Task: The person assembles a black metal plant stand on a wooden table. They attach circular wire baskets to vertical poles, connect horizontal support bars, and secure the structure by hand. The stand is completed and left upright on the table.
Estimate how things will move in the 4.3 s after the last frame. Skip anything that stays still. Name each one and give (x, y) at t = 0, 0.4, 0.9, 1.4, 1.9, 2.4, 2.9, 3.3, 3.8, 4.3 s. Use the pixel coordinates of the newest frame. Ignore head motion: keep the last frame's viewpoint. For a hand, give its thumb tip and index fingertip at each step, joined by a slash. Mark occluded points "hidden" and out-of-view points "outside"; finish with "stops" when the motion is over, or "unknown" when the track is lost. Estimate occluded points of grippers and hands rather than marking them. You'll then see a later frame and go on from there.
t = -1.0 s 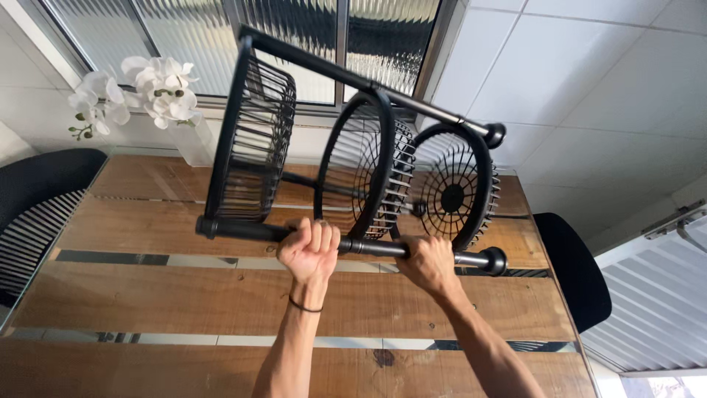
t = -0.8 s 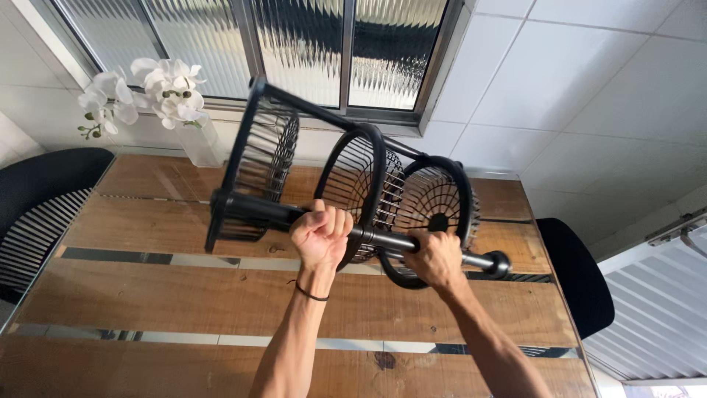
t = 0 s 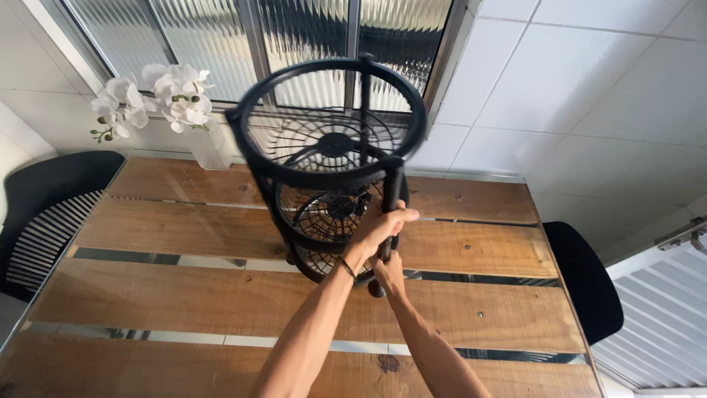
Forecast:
black three-tier basket stand: (337, 186) (349, 180) (349, 181) (350, 182) (351, 182) (352, 184) (354, 189) (355, 187) (354, 186) (354, 193)
left hand: (414, 216)/(399, 220) (425, 207)/(406, 225) (293, 204)/(273, 167) (303, 166)/(294, 128) (303, 158)/(285, 118) (355, 198)/(341, 150) (358, 199)/(344, 149) (356, 202)/(345, 151) (354, 204)/(343, 151) (361, 215)/(333, 139)
right hand: (370, 253)/(375, 260) (375, 247)/(376, 250) (450, 209)/(461, 176) (410, 186)/(409, 157) (405, 181)/(408, 147) (370, 199)/(391, 147) (367, 196)/(393, 147) (366, 194)/(390, 148) (368, 194)/(390, 149) (376, 196)/(403, 140)

